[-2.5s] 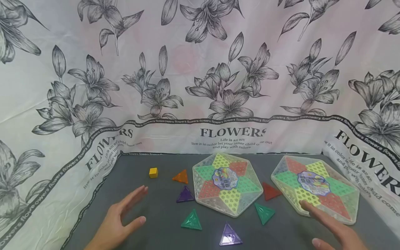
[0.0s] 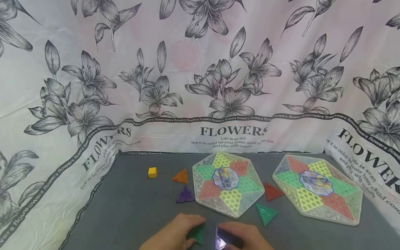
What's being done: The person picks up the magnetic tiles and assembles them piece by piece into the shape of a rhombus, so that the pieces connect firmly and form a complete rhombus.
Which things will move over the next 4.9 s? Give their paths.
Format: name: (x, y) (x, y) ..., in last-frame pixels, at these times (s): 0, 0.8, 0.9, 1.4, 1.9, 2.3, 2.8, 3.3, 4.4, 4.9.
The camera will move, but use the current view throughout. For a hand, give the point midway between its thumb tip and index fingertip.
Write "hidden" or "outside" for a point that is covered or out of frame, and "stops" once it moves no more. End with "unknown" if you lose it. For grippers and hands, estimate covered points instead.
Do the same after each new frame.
green triangular magnetic tile: (198, 234) (204, 239) (204, 239) (205, 237) (208, 238) (215, 242) (223, 241) stops
purple triangular magnetic tile: (221, 240) (215, 241) (215, 241) (215, 241) (217, 239) (221, 236) (223, 230) stops
left hand: (205, 231) (206, 236) (206, 237) (215, 233) (216, 236) (215, 236) (222, 241) (215, 228) (192, 191) (191, 195)
right hand: (224, 234) (219, 234) (219, 235) (219, 234) (224, 231) (229, 235) (230, 236) (231, 241) stops

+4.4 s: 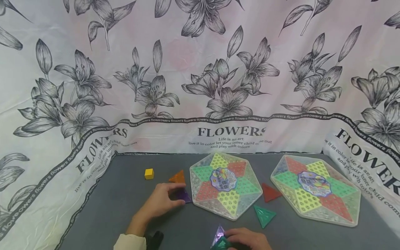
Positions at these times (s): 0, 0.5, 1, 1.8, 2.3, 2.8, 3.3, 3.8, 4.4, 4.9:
green triangular magnetic tile: (221, 244) (221, 244) (221, 245) (221, 245) (222, 245) (223, 245) (223, 243) (224, 243) (219, 242) (178, 233)
purple triangular magnetic tile: (219, 234) (219, 234) (219, 235) (219, 235) (219, 234) (220, 233) (221, 233) (221, 233) (222, 232) (183, 226)
purple triangular magnetic tile: (184, 197) (183, 199) (191, 226) (205, 236) (209, 235) (213, 234) (214, 234) (215, 233) (214, 231) (177, 223)
left hand: (189, 193) (188, 197) (199, 225) (207, 233) (213, 228) (221, 233) (225, 237) (225, 237) (221, 232) (182, 223)

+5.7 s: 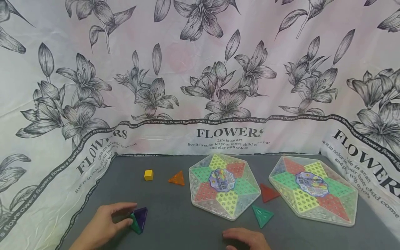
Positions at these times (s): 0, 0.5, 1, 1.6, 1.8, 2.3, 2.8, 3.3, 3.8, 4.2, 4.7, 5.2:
orange triangular magnetic tile: (177, 179) (177, 179) (177, 179) (180, 177) (180, 177) (179, 181) (178, 192) (200, 229) (207, 234) (213, 236) (217, 240) (218, 240)
green triangular magnetic tile: (262, 216) (262, 216) (262, 216) (262, 216) (261, 216) (260, 215) (260, 220) (243, 236) (239, 234) (234, 236) (228, 239) (228, 239)
left hand: (142, 212) (170, 182) (180, 169) (186, 174) (189, 178) (187, 181) (189, 192) (210, 232) (210, 231) (214, 232) (218, 236) (218, 236)
right hand: (227, 239) (240, 228) (265, 213) (265, 214) (261, 215) (259, 214) (259, 219) (244, 233) (244, 231) (241, 235) (233, 236) (233, 237)

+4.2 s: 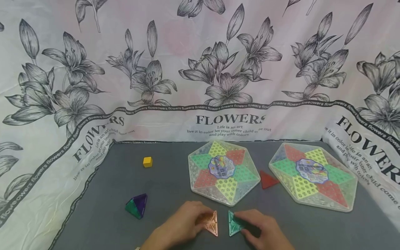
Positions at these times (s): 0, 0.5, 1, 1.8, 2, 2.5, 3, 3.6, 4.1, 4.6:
orange triangular magnetic tile: (212, 224) (216, 227) (217, 226) (222, 232) (225, 223) stops
green triangular magnetic tile: (233, 224) (227, 227) (228, 227) (230, 237) (228, 233) stops
left hand: (214, 220) (217, 223) (217, 223) (222, 224) (225, 226) (225, 235) stops
right hand: (240, 222) (232, 223) (232, 224) (234, 230) (233, 231) (230, 235) (235, 227) (268, 181) (261, 179) (260, 178)

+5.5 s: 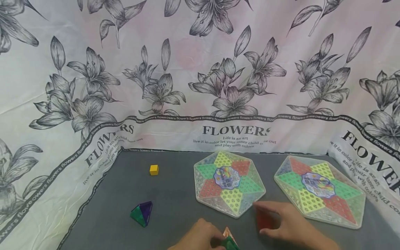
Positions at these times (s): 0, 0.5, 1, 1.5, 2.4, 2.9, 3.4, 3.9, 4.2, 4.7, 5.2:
orange triangular magnetic tile: (227, 233) (227, 233) (227, 233) (227, 233) (226, 233) (228, 230) (228, 229) (238, 237) (246, 238) (250, 237) (251, 236)
green triangular magnetic tile: (231, 244) (230, 244) (230, 244) (231, 244) (230, 245) (234, 242) (234, 242) (245, 242) (253, 242) (258, 242) (259, 241)
red triangular magnetic tile: (264, 219) (256, 236) (244, 238) (239, 237) (235, 235) (233, 229) (233, 228) (242, 229) (250, 228) (253, 229) (255, 228)
left hand: (229, 245) (229, 244) (229, 245) (229, 244) (230, 244) (237, 249) (237, 249) (191, 223) (151, 213) (142, 204) (147, 209)
right hand: (258, 216) (253, 229) (245, 233) (245, 232) (238, 234) (238, 233) (237, 233) (248, 234) (255, 233) (260, 234) (263, 233)

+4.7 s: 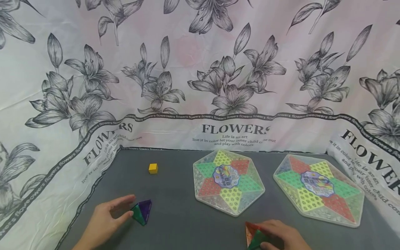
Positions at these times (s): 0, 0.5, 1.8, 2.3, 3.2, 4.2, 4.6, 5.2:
green triangular magnetic tile: (137, 214) (141, 215) (146, 206) (146, 207) (147, 208) (152, 215) (155, 217) (163, 221)
purple triangular magnetic tile: (146, 209) (148, 209) (155, 205) (154, 206) (158, 204) (164, 211) (167, 212) (174, 216)
purple triangular magnetic tile: hidden hidden (151, 201) (150, 201) (152, 201) (158, 207) (161, 208) (169, 211)
left hand: (141, 203) (146, 208) (152, 204) (152, 204) (151, 208) (157, 215) (159, 216) (166, 221)
right hand: (259, 232) (262, 232) (262, 232) (261, 231) (262, 232) (262, 229) (252, 227) (191, 231)

